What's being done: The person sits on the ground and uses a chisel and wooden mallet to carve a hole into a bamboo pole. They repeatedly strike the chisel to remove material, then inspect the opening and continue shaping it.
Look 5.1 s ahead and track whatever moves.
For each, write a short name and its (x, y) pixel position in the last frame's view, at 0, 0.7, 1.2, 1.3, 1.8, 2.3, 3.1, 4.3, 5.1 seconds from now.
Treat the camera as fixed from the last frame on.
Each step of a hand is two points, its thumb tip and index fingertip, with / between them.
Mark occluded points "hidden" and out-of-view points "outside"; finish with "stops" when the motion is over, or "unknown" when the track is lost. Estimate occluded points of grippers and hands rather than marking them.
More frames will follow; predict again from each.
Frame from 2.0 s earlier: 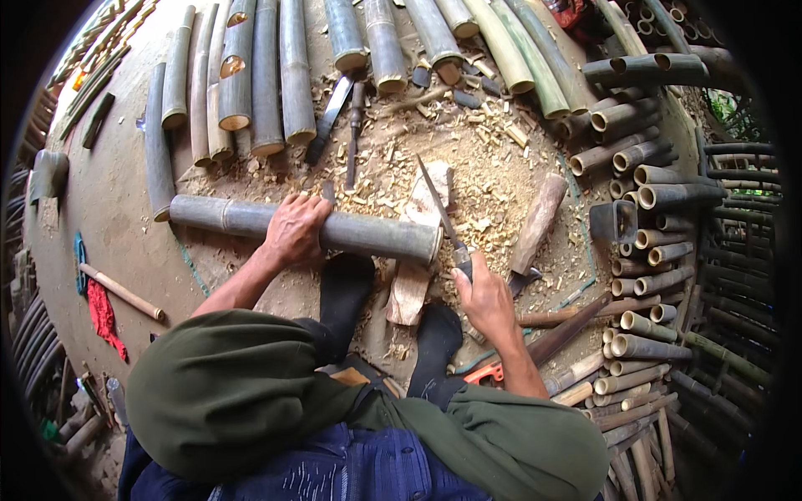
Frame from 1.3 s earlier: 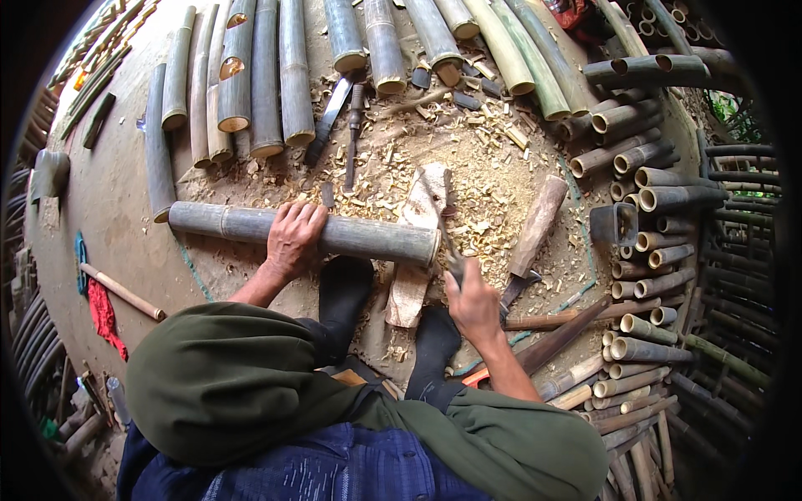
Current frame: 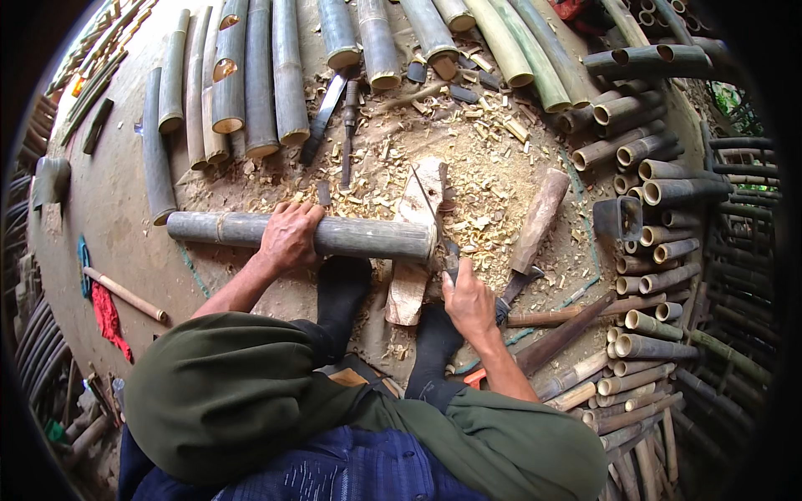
left hand: (316, 248)/(317, 218) (314, 248)/(313, 222) (314, 244)/(316, 221) (315, 241)/(317, 218) (314, 244)/(315, 217) (317, 246)/(313, 216) (323, 265)/(316, 233) (323, 245)/(318, 218) (321, 246)/(318, 222)

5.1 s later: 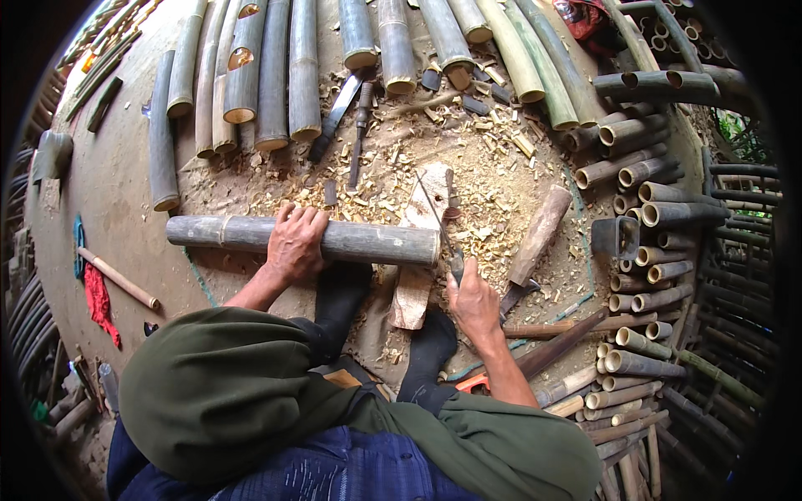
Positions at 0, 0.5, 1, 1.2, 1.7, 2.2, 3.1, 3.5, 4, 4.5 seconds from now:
narrow curved knife with black-wrapped handle: (446, 238) (446, 237) (443, 238) (462, 239) (459, 249) (447, 244) (442, 238) (442, 240) (447, 235) (448, 238)
left hand: (325, 246)/(324, 222) (328, 241)/(323, 212) (322, 244)/(321, 217) (322, 244)/(319, 216) (312, 268)/(309, 233) (318, 265)/(317, 226) (318, 262)/(314, 225) (316, 265)/(313, 228) (316, 263)/(314, 225) (316, 245)/(320, 212)

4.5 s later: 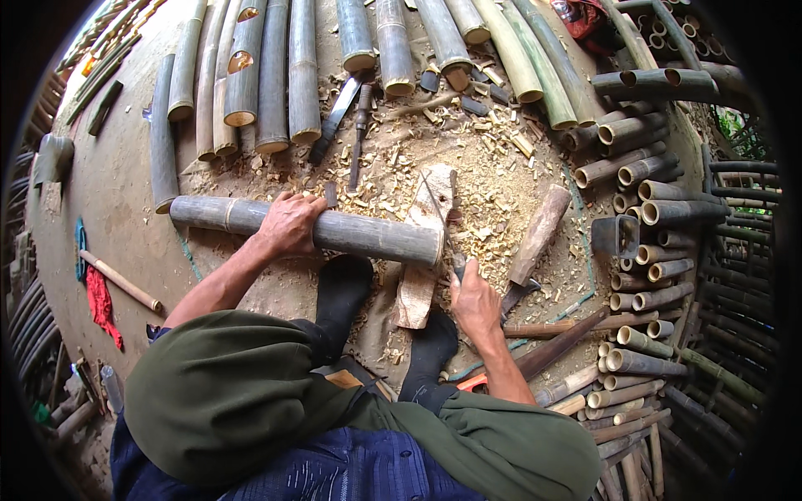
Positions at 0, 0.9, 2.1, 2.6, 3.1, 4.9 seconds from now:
gray bamboo tube: (306, 228) (306, 231) (305, 239) (306, 235) (309, 232) (425, 187)
narrow curved knife with black-wrapped handle: (447, 238) (443, 235) (457, 232) (469, 237) (449, 242) (562, 244)
pale notched wooden block: (425, 243) (425, 243) (425, 243) (425, 243) (425, 243) (453, 180)
left hand: (316, 246)/(320, 213) (315, 240)/(316, 211) (315, 243)/(311, 211) (316, 239)/(313, 209) (316, 239)/(313, 209) (439, 221)/(422, 200)
right hand: (452, 276)/(468, 274) (446, 277)/(463, 274) (454, 287)/(470, 272) (449, 278)/(467, 274) (453, 277)/(469, 274) (489, 218)/(492, 179)

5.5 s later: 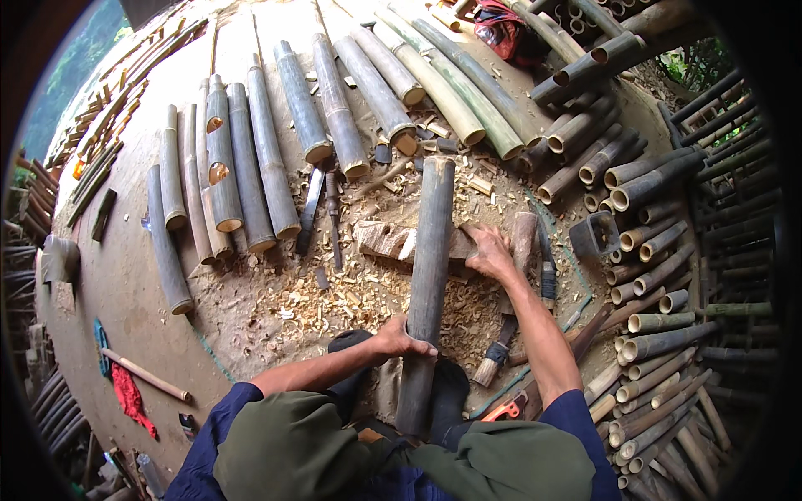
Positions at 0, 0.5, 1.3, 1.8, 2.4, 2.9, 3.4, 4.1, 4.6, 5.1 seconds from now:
thick wooden mallet: (519, 254) (519, 254) (519, 254) (519, 254) (516, 257) (535, 222) (501, 180) (464, 177) (438, 260) (457, 180)
broad-bladed steel knife: (309, 210) (309, 210) (309, 210) (306, 197) (313, 213) (391, 183) (405, 188) (403, 185) stops
left hand: (432, 349)/(427, 324) (434, 359)/(432, 337) (283, 304)/(279, 290) (309, 232)/(304, 212) (310, 223)/(311, 229) (360, 198)/(357, 179) (380, 193)/(366, 183) (367, 179)/(363, 182) stops
right hand: (470, 264)/(463, 226) (469, 318)/(485, 286) (482, 385)/(492, 364) (496, 341)/(501, 331) (496, 281)/(523, 274) (536, 250)/(531, 244) (503, 232)/(518, 196) (482, 181)/(486, 172) (470, 207)/(471, 197) (492, 176)/(492, 170)

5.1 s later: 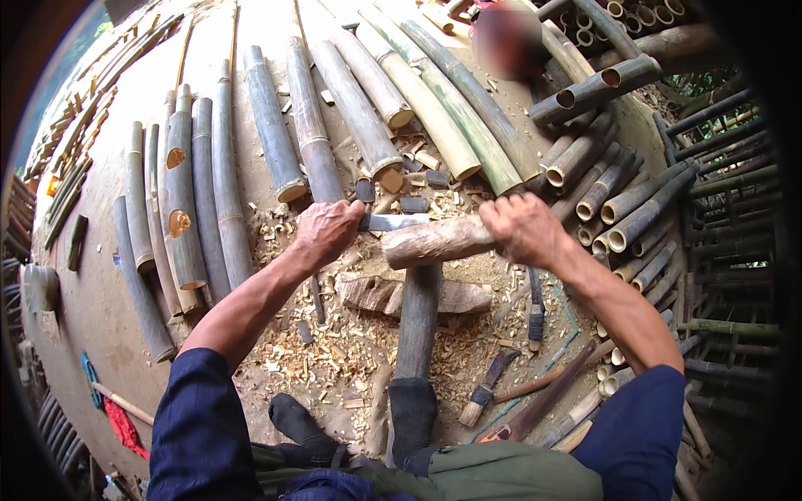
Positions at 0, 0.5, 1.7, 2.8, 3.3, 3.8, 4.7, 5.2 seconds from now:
thick wooden mallet: (454, 238) (485, 130) (520, 316) stops
broad-bladed steel knife: (390, 222) (379, 175) hidden (470, 311) (474, 310) (474, 307) (475, 310) (456, 342)
left hand: (352, 218)/(348, 217) (340, 190)/(333, 193) unknown
right hand: (491, 229)/(492, 222) (526, 186)/(543, 150) (461, 341)/(477, 326) (450, 346)/(467, 329) (455, 348)/(472, 331) (461, 340)/(483, 317) (459, 344)/(486, 323) (466, 309)/(471, 292)

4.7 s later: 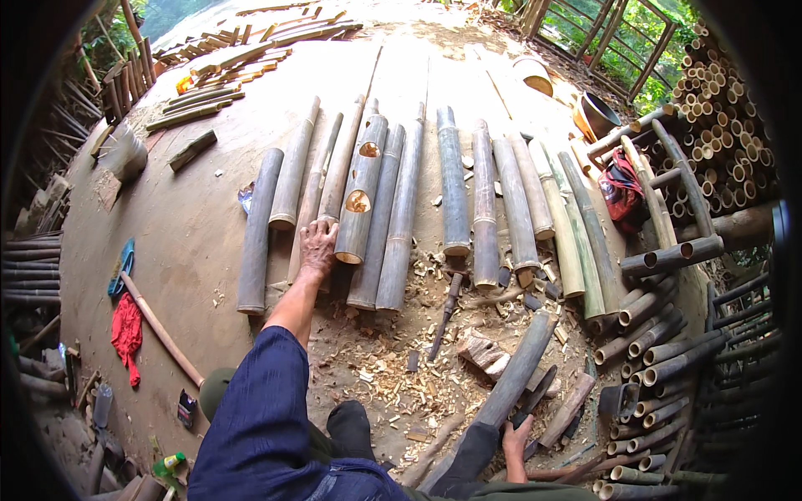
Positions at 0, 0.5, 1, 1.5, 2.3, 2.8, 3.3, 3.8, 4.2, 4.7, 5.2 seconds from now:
broad-bladed steel knife: (535, 397) (535, 406) (535, 406) (535, 406) (531, 386) (530, 388) (526, 389) (547, 411) (568, 386) (556, 376) hidden
gray-brown bamboo tube with a node near one end: hidden (328, 189) (405, 297) (508, 327) (437, 322) (441, 311) (457, 311) (605, 342) (609, 442) (610, 419) (617, 405)
left hand: (329, 244)/(334, 223) (294, 250)/(293, 247) (424, 404)/(409, 375) (432, 341)/(437, 309) (460, 313)/(443, 302) (463, 319)/(435, 296) (475, 332)/(451, 307) (574, 378)/(578, 335) (632, 452)/(643, 430) (629, 427)/(636, 413) (629, 409)/(638, 391)
right hand: (505, 422)/(529, 414) (539, 390)/(545, 379) (423, 347)/(409, 329) (571, 376)/(554, 372) (509, 406)/(520, 407) (508, 407)/(519, 408) (507, 407)/(516, 415) (529, 424)/(524, 420) (548, 429)/(544, 427) (562, 430)/(561, 429) (564, 426)/(568, 424)

